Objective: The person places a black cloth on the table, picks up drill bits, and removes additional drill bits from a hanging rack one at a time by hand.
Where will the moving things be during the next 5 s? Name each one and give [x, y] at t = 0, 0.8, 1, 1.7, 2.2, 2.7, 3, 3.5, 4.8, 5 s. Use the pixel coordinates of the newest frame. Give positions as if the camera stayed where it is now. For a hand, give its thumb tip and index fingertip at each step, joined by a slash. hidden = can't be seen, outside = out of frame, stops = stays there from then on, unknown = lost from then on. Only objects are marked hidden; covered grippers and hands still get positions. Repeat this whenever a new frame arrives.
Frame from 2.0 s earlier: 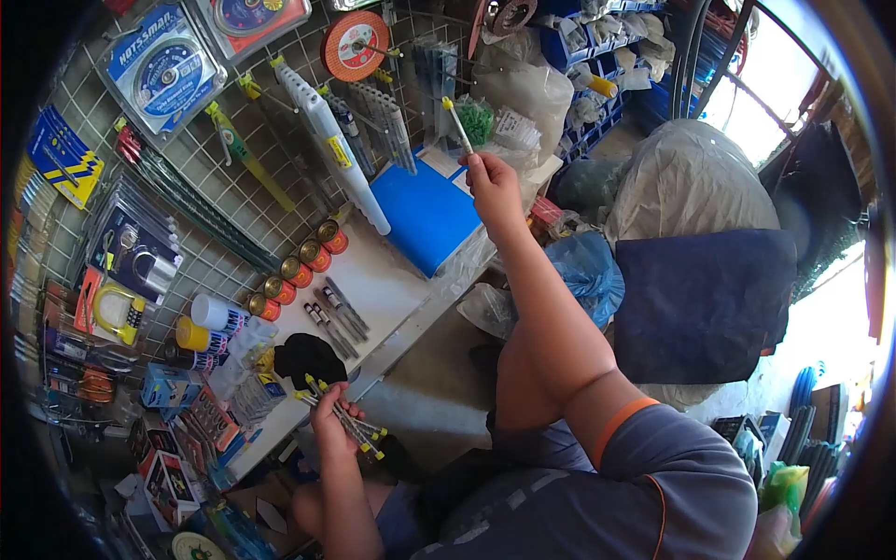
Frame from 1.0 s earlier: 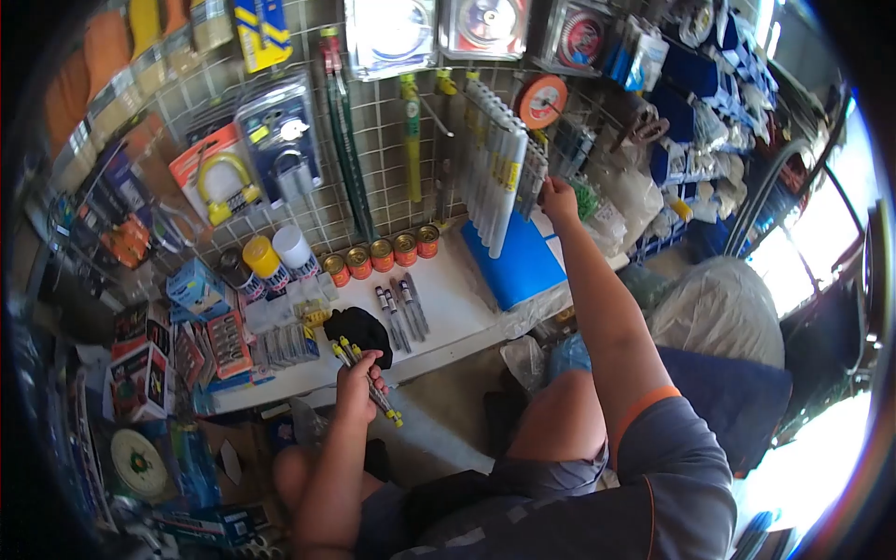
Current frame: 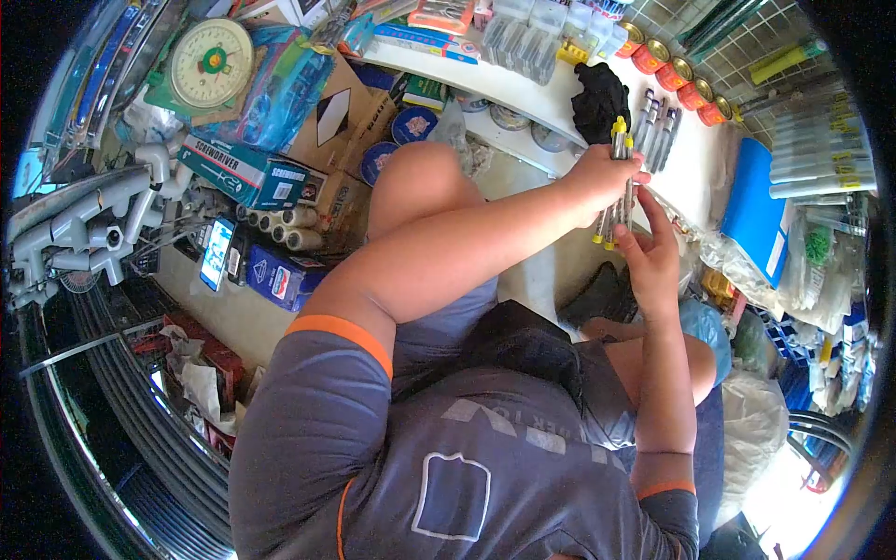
yellow-capped drill bit tube: hidden [651, 172] [650, 171] [644, 174] [836, 250] [839, 271] [837, 259] [837, 203] hidden hidden
yellow-capped drill bit tube: hidden hidden hidden hidden hidden hidden hidden hidden [712, 159] [779, 179]
bunch of yellow-capped drill bit tubes: [616, 185] [608, 149] [614, 151] [617, 157] [614, 151] [620, 141] [616, 130] [609, 127] [620, 155] [623, 159]
left hand: [642, 158]/[641, 160] [646, 140]/[642, 132] [652, 149]/[646, 143] [655, 152]/[638, 151] [644, 121]/[633, 128] [644, 115]/[637, 123] [639, 106]/[632, 114] [630, 96]/[626, 109] [653, 123]/[652, 132] [651, 121]/[651, 135]
right hand: [623, 226]/[640, 190] [653, 216]/[651, 198] [655, 218]/[643, 200] [648, 219]/[630, 207] [811, 264]/[813, 250] [824, 283]/[828, 275] [823, 272]/[825, 260] [828, 210]/[827, 202] [707, 207]/[705, 203] [759, 219]/[760, 216]

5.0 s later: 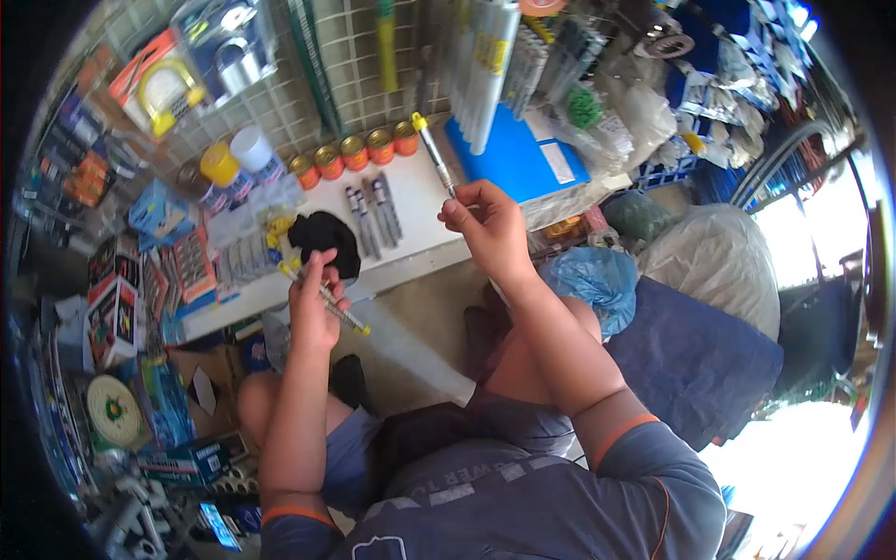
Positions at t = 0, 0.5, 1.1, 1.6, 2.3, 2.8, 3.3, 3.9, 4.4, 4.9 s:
yellow-capped drill bit tube: [435, 157] [596, 114] [566, 109] [584, 105] [549, 66] hidden hidden hidden hidden hidden
yellow-capped drill bit tube: hidden hidden hidden hidden hidden hidden hidden [622, 123] [588, 109] [581, 110]
bunch of yellow-capped drill bit tubes: [325, 297] [334, 307] [331, 304] [329, 306] [338, 290] [335, 290] [356, 297] [338, 300] [340, 301] [336, 307]
left hand: [314, 255]/[331, 255] [314, 264]/[336, 266] [315, 261]/[336, 264] [315, 263]/[336, 267] [335, 248]/[349, 255] [314, 253]/[342, 253] [322, 261]/[352, 243] [322, 271]/[334, 265] [304, 276]/[326, 267] [300, 281]/[322, 273]
right hand: [449, 206]/[455, 199] [583, 147]/[586, 147] [566, 143]/[570, 142] [572, 138]/[574, 138] [540, 96]/[545, 97] [538, 126]/[536, 122] [384, 304]/[377, 288] [606, 152]/[603, 147] [588, 145]/[572, 139] [581, 143]/[577, 140]

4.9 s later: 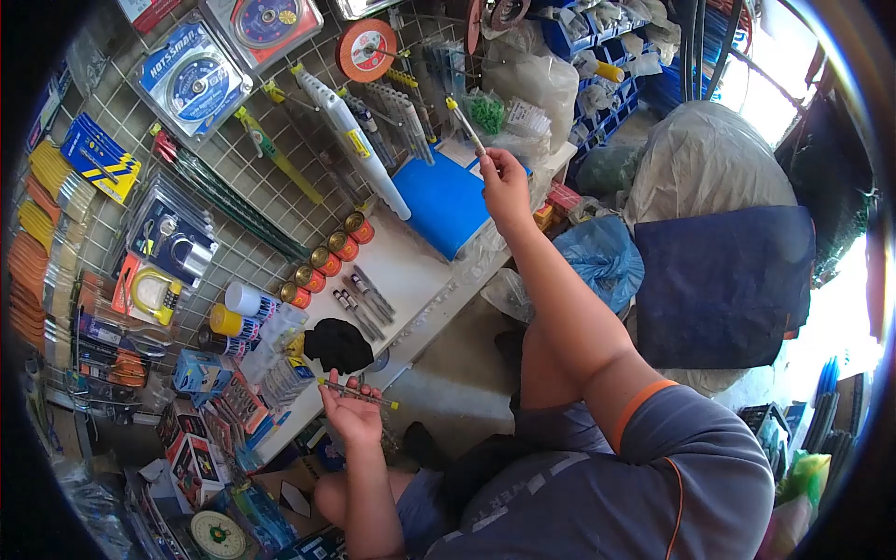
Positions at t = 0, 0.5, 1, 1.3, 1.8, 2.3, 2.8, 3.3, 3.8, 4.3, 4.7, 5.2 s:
yellow-capped drill bit tube: [465, 127] [467, 119] [460, 122] [427, 129] [474, 121] [467, 117] [466, 118] [449, 117] [430, 105] hidden hidden hidden
bunch of yellow-capped drill bit tubes: [357, 393] [362, 391] [358, 386] [356, 390] [356, 390] [363, 391] [363, 390] [370, 377] [372, 358] [378, 354] [351, 357] [338, 354]
left hand: [319, 385]/[335, 372] [323, 383]/[339, 369] [322, 378]/[338, 366] [319, 379]/[335, 367] [320, 378]/[334, 367] [329, 380]/[344, 367] [331, 378]/[346, 366] [338, 363]/[356, 353] [343, 344]/[360, 337] [348, 338]/[363, 330] [334, 346]/[332, 332] [329, 353]/[325, 346]
right hand: [481, 157]/[479, 154] [481, 150]/[480, 146] [470, 152]/[472, 147] [444, 146]/[447, 148] [484, 151]/[478, 149] [482, 143]/[476, 141] [478, 145]/[474, 142] [455, 141]/[453, 140] [439, 126]/[436, 126] [457, 118]/[455, 117] [375, 233]/[376, 230] [365, 360]/[359, 356]

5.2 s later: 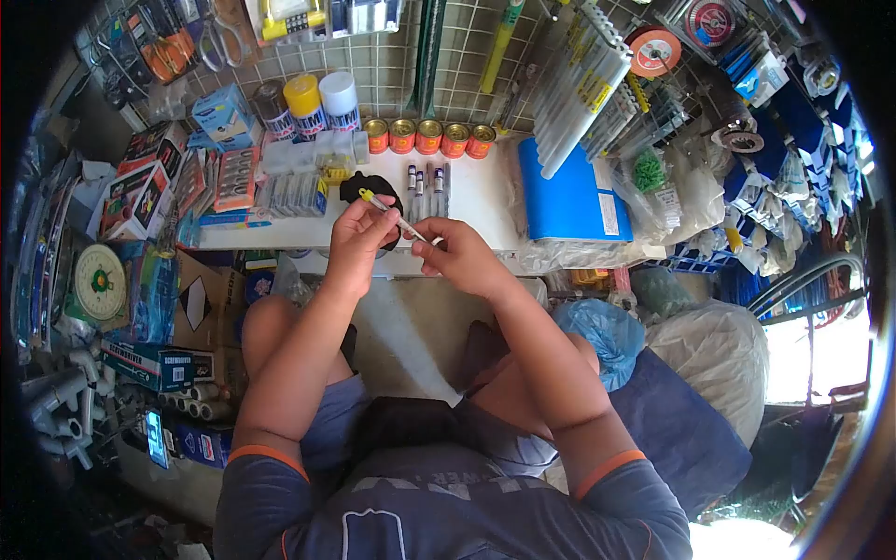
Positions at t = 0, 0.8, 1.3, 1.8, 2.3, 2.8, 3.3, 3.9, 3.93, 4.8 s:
bunch of yellow-capped drill bit tubes: [398, 221] [417, 191] [668, 172] [656, 165] [656, 165] [649, 158] [639, 134] hidden hidden hidden
left hand: [392, 212]/[392, 202] [389, 204]/[392, 197] [377, 213]/[383, 210] [379, 216]/[385, 213] [378, 217]/[386, 216] [384, 215]/[393, 216] [391, 210]/[398, 210] [409, 224]/[412, 225] [410, 226]/[413, 226] [389, 214]/[383, 209]
right hand: [417, 249]/[413, 240] [444, 214]/[441, 205] [650, 189]/[647, 182] [643, 185]/[640, 178] [644, 185]/[643, 176] [636, 175]/[637, 167] [628, 150]/[632, 146] [665, 160]/[667, 156] [674, 162]/[675, 157] [407, 230]/[432, 167]

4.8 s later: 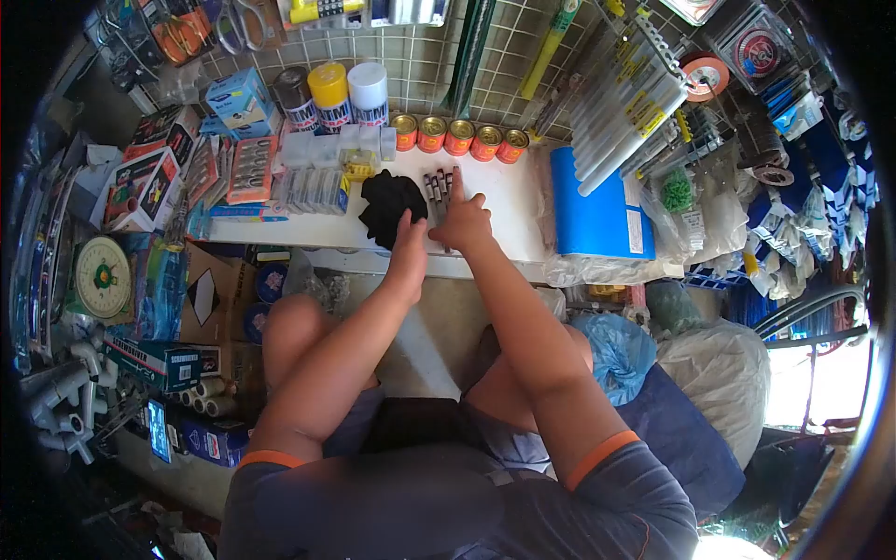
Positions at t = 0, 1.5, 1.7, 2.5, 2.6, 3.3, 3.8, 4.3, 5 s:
bunch of blue-labelled drill bit tubes: [438, 192] [452, 202] [436, 205] [419, 226] [423, 226] [425, 228] [425, 227] [411, 229] [414, 237]
blue-labelled drill bit tube: hidden [496, 193] [553, 159] [698, 198] [707, 202] [714, 195] stops
blue-labelled drill bit tube: hidden hidden hidden hidden hidden hidden hidden [698, 182] [697, 200]
left hand: [416, 220]/[408, 212] [476, 186]/[473, 194] [464, 186]/[460, 196] [444, 201]/[439, 211] [447, 202]/[442, 210] [449, 204]/[444, 210] [456, 212]/[454, 208] [434, 200]/[438, 211] [441, 210]/[441, 220]
right hand: [434, 236]/[464, 172] [513, 221]/[518, 210] [579, 203]/[588, 192] [683, 221]/[685, 219] [688, 223]/[692, 222] [701, 216]/[721, 221] [485, 236]/[485, 220] [674, 205]/[688, 196] [682, 214]/[687, 210]

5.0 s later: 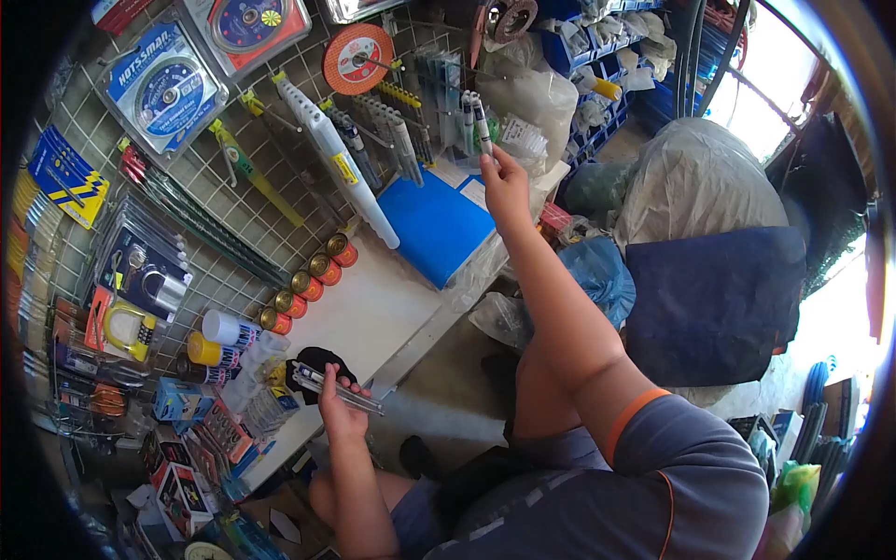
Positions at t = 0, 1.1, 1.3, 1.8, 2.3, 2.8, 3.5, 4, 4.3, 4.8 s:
blue-labelled drill bit tube: hidden hidden hidden [339, 378] [360, 236] [485, 135] [485, 130] [486, 129] [477, 129] [429, 109]
right hand: [481, 157]/[486, 144] [460, 136]/[456, 140] [389, 272]/[389, 272] [377, 409]/[364, 386] [380, 287]/[375, 260] [479, 180]/[487, 158] [490, 166]/[496, 144] [487, 169]/[492, 149] [479, 169]/[484, 147] [439, 129]/[438, 114]

